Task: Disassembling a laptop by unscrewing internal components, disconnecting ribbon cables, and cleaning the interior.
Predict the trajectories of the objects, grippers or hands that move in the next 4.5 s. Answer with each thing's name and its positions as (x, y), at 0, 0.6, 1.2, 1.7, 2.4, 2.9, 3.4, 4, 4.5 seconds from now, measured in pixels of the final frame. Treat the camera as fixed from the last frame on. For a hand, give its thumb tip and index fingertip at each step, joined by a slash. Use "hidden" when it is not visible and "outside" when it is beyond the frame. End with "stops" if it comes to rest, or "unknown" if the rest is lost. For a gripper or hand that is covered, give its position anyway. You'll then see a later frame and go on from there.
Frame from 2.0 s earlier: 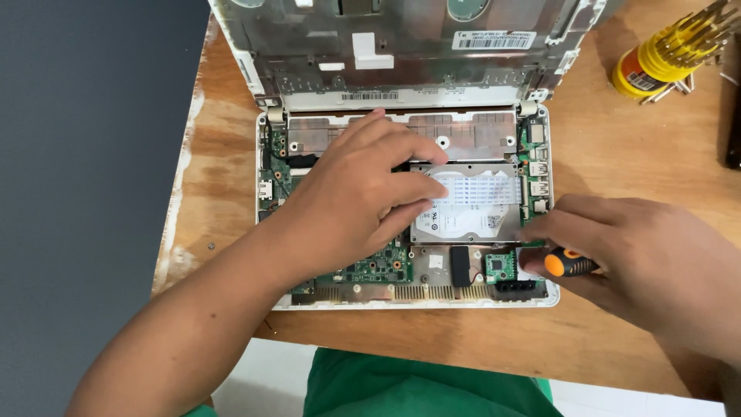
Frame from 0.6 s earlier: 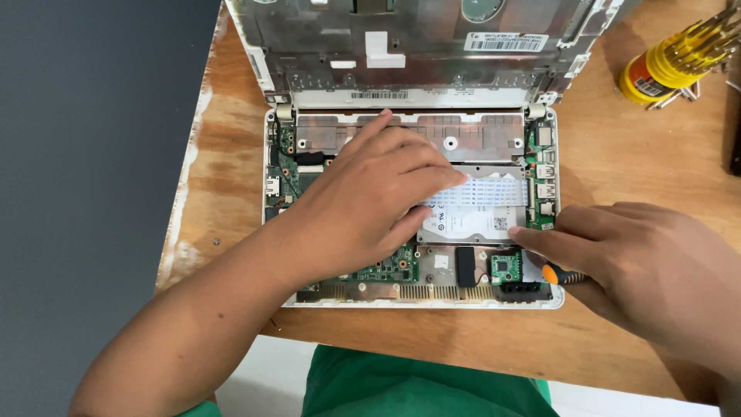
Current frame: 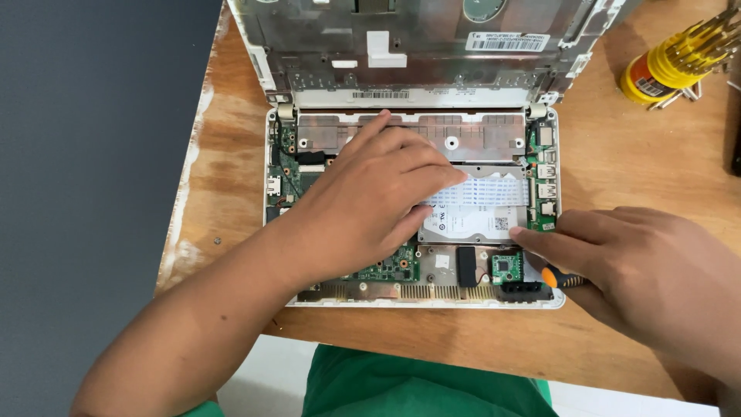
orange and black screwdriver: (563, 278) (557, 278) (563, 230) (557, 232) (548, 279) (547, 280) (547, 279) (546, 275) (541, 273)
left hand: (426, 214)/(462, 179) (428, 215)/(468, 150) (437, 206)/(463, 145) (434, 210)/(460, 151) (434, 208)/(456, 157) (435, 213)/(455, 164) (433, 210)/(456, 160) (434, 211)/(456, 165) (429, 221)/(460, 170)
right hand: (566, 273)/(521, 233) (563, 281)/(521, 235) (554, 237)/(523, 176) (549, 246)/(521, 178) (535, 268)/(502, 239) (539, 281)/(509, 245) (546, 277)/(512, 249) (545, 251)/(521, 247) (529, 255)/(515, 242)

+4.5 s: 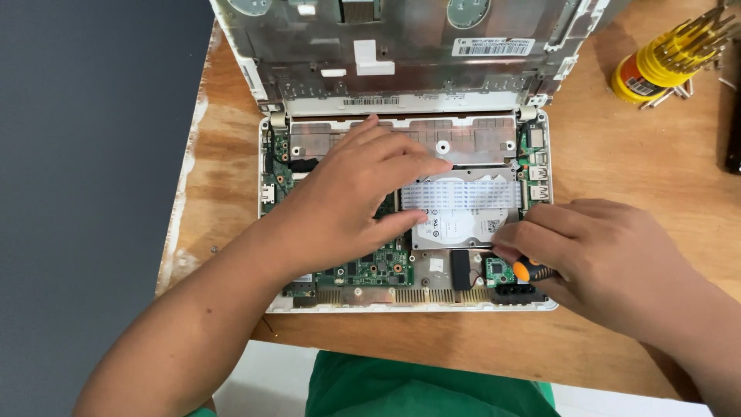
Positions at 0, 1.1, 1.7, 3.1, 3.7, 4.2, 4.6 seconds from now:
left hand: (422, 222)/(450, 170) (420, 228)/(450, 170) (418, 229)/(449, 171) (427, 218)/(448, 173) (420, 206)/(446, 178) stops
right hand: (523, 253)/(509, 241) (500, 253)/(493, 234) (498, 253)/(494, 233) (501, 253)/(494, 234) (528, 266)/(490, 234) (522, 266)/(492, 234) (536, 270)/(492, 235)

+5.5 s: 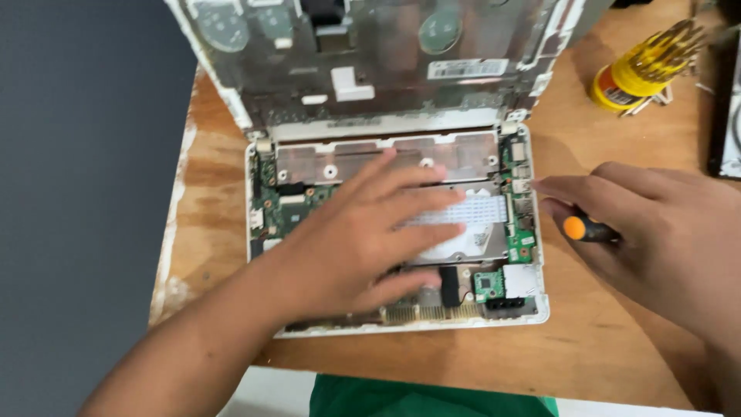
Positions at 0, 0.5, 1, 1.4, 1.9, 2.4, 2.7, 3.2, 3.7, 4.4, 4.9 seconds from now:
orange and black screwdriver: (592, 231) (573, 225) (565, 224) (562, 225) (549, 235) (548, 233) stops
left hand: (437, 282)/(457, 234) (444, 324)/(466, 239) (441, 323)/(463, 241) (441, 320)/(464, 240) (442, 318)/(466, 242) (453, 291)/(461, 244) (448, 269)/(453, 230) (445, 267)/(453, 232) (443, 266)/(454, 230) stops
right hand: (555, 205)/(544, 188) (555, 227)/(537, 189) (544, 232)/(532, 191) (538, 235)/(530, 194) (538, 246)/(527, 196) (537, 242)/(528, 195) (534, 236)/(532, 197) (535, 241)/(533, 197) stops

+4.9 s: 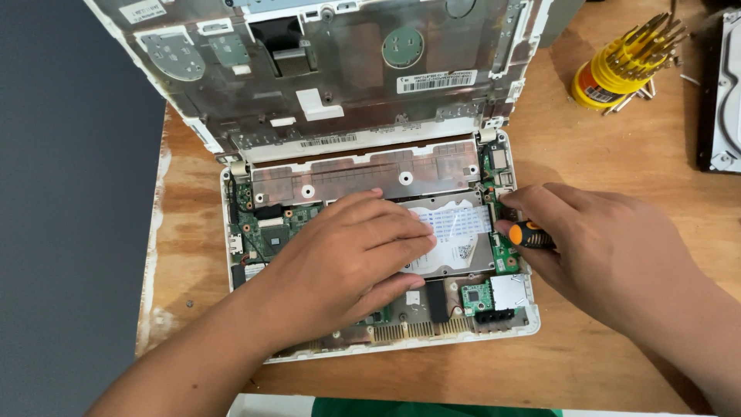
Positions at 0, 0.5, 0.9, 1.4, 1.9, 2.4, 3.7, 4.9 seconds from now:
orange and black screwdriver: (531, 235) (531, 236) (532, 235) (532, 253) (528, 288) (552, 247) (561, 206) (540, 219)
left hand: (420, 281)/(431, 245) (420, 282)/(431, 246) (419, 281)/(432, 247) (414, 282)/(422, 258) (412, 289)/(416, 264) (412, 293)/(426, 235) (415, 288)/(435, 227) (476, 217)/(468, 189)
right hand: (524, 248)/(519, 203) (520, 246)/(519, 203) (523, 246)/(520, 203) (524, 252)/(504, 226) (521, 281)/(481, 241) (534, 245)/(502, 198) (545, 193)/(514, 161) (522, 221)/(496, 176)

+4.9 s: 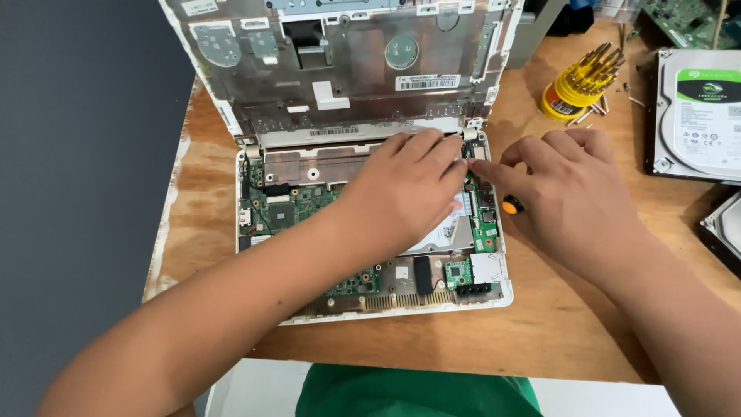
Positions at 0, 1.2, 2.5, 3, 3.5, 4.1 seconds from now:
orange and black screwdriver: (512, 205) (558, 129) (540, 134) (544, 132) (550, 137) (557, 163)
left hand: (457, 200)/(451, 174) (446, 148)/(454, 148) (444, 154)/(458, 144) (449, 156)/(468, 140) (450, 158)/(470, 144) (459, 152)/(465, 148)
right hand: (498, 209)/(475, 167) (563, 104)/(553, 126) (546, 129)/(535, 128) (552, 118)/(546, 126) (553, 117)/(548, 132) (519, 151)/(508, 142)

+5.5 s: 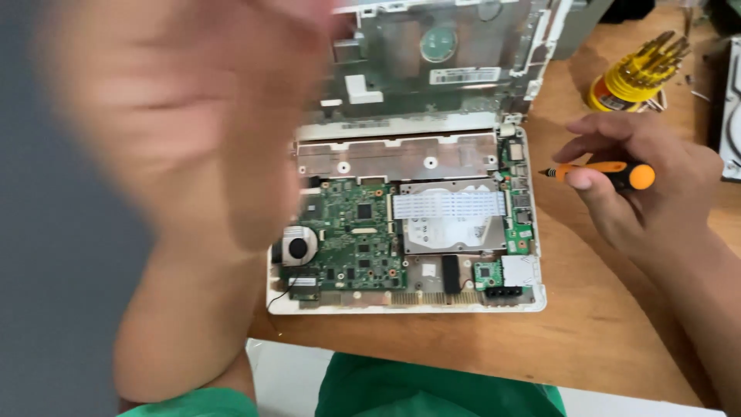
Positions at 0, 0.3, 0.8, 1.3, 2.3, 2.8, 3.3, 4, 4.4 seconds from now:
orange and black screwdriver: (600, 174) (592, 165) (623, 195) (535, 157) (556, 210) (556, 210) (556, 210) hidden hidden
black cloth: hidden hidden hidden outside outside (682, 47) (545, 51) (452, 110) (350, 151)
left hand: (405, 42)/(438, 38) (384, 144)/(415, 121) (385, 176)/(409, 157) (388, 175)/(409, 152) (386, 180)/(402, 158) (379, 178)/(400, 159) (415, 251)/(410, 171) (148, 85)/(208, 59) (193, 62)/(185, 32)
right hand: (570, 169)/(579, 128) (549, 159)/(569, 123) (569, 150)/(572, 144) (522, 169)/(538, 160) unknown

